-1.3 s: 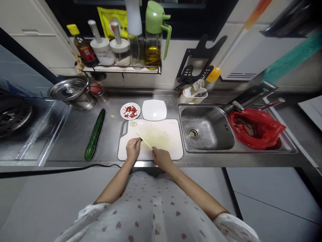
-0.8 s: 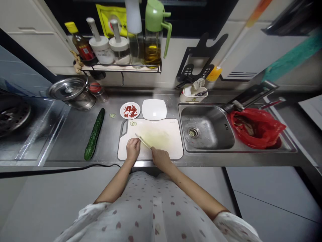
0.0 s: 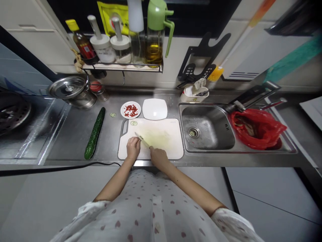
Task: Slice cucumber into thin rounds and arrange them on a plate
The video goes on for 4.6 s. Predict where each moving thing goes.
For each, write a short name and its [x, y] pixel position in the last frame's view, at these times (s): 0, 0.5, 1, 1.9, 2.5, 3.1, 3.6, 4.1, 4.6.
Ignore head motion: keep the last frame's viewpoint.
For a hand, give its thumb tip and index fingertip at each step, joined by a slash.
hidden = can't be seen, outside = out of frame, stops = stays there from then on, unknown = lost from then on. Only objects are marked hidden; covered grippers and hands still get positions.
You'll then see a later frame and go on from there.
kitchen knife: [145, 143] [145, 142] [145, 142] [144, 140] [145, 141] [144, 140] [145, 142] [146, 142] [152, 146]
right hand: [154, 152]/[152, 151] [154, 151]/[152, 151] [153, 151]/[151, 150] [151, 148]/[149, 148] [151, 148]/[149, 148] [150, 146]/[149, 146] [153, 148]/[150, 147] [154, 149]/[152, 149] [158, 153]/[157, 154]

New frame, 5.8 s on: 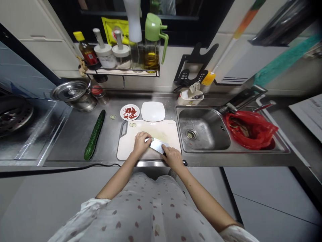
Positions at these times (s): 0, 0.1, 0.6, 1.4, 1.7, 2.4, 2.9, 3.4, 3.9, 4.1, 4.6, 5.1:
kitchen knife: [159, 147] [159, 145] [159, 142] [160, 142] [160, 142] [154, 139] [147, 145] [146, 145] stops
thin cucumber slice: [152, 139] [149, 135] [144, 131] [136, 125] stops
left hand: [151, 138]/[151, 138] [148, 135]/[148, 135] [135, 125]/[135, 125] [124, 126]/[124, 127] [116, 136]/[111, 131] [138, 140]/[139, 138] [139, 140]/[140, 140] [138, 140]/[140, 142] stops
right hand: [163, 155]/[163, 145] [165, 154]/[165, 145] [165, 152]/[166, 144] [165, 151]/[166, 143] [164, 151]/[165, 144] [160, 149]/[160, 149] [152, 151]/[153, 151] [153, 153]/[152, 152] stops

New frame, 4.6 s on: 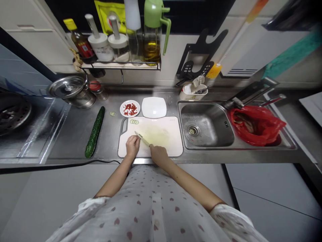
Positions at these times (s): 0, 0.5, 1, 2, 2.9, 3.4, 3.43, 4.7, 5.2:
kitchen knife: [145, 141] [145, 141] [144, 140] [144, 139] [142, 137] [146, 141] [147, 141] [160, 142] [160, 140]
thin cucumber slice: hidden hidden hidden hidden hidden hidden hidden [149, 131] [138, 122]
left hand: [139, 138]/[140, 140] [139, 138]/[140, 140] [139, 138]/[141, 140] [139, 138]/[141, 139] [139, 138]/[141, 139] [139, 138]/[141, 138] [139, 138]/[141, 138] [149, 131]/[149, 130] [137, 122]/[136, 120]
right hand: [154, 150]/[152, 149] [154, 149]/[152, 149] [152, 148]/[150, 147] [151, 146]/[149, 146] [149, 143]/[147, 143] [155, 148]/[152, 148] [156, 148]/[154, 148] [167, 148]/[165, 140] [168, 148]/[167, 140]

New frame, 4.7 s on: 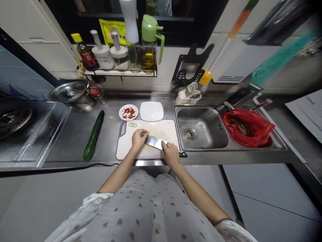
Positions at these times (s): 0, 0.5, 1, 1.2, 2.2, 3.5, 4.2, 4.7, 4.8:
kitchen knife: [157, 143] [158, 142] [157, 140] [158, 140] [159, 139] [161, 137] [157, 140] [148, 141] [148, 142]
long cucumber: [94, 135] [94, 135] [94, 135] [94, 135] [94, 135] [95, 131] [120, 145] stops
small cucumber stub: hidden [138, 139] [138, 139] [138, 139] [114, 123] [115, 115] stops
thin cucumber slice: [147, 133] [136, 125] stops
left hand: [147, 133]/[147, 133] [135, 125]/[135, 123] [136, 125]/[135, 124] [135, 129]/[134, 128] [118, 122]/[114, 121] [103, 126]/[97, 121] [129, 144]/[131, 135] [131, 146]/[133, 137] [130, 146]/[133, 137]
right hand: [164, 149]/[162, 141] [165, 149]/[164, 141] [164, 148]/[164, 140] [166, 148]/[165, 140] [165, 148]/[165, 141] [167, 145]/[168, 139] [161, 147]/[159, 149] [153, 150]/[152, 150] [153, 151]/[152, 151]

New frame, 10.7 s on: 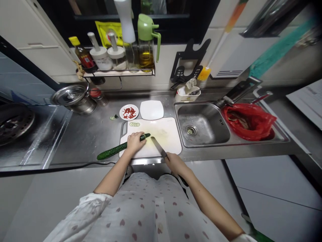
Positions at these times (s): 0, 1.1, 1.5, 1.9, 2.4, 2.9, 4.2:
kitchen knife: [159, 148] [168, 146] [168, 143] [169, 143] [168, 140] [161, 138] [148, 139]
dark green cucumber tip: [147, 135] [112, 118] [109, 118] [110, 112] stops
left hand: [146, 139]/[144, 133] [114, 119]/[110, 119] [111, 119]/[108, 120] [111, 116]/[108, 114] [111, 117]/[106, 112] [126, 123]/[126, 121] [142, 139]/[145, 136]
right hand: [167, 157]/[166, 159] [172, 153]/[172, 156] [172, 150]/[171, 153] [174, 149]/[173, 152] [173, 146]/[172, 149] [166, 144]/[165, 147] [153, 147]/[153, 148]

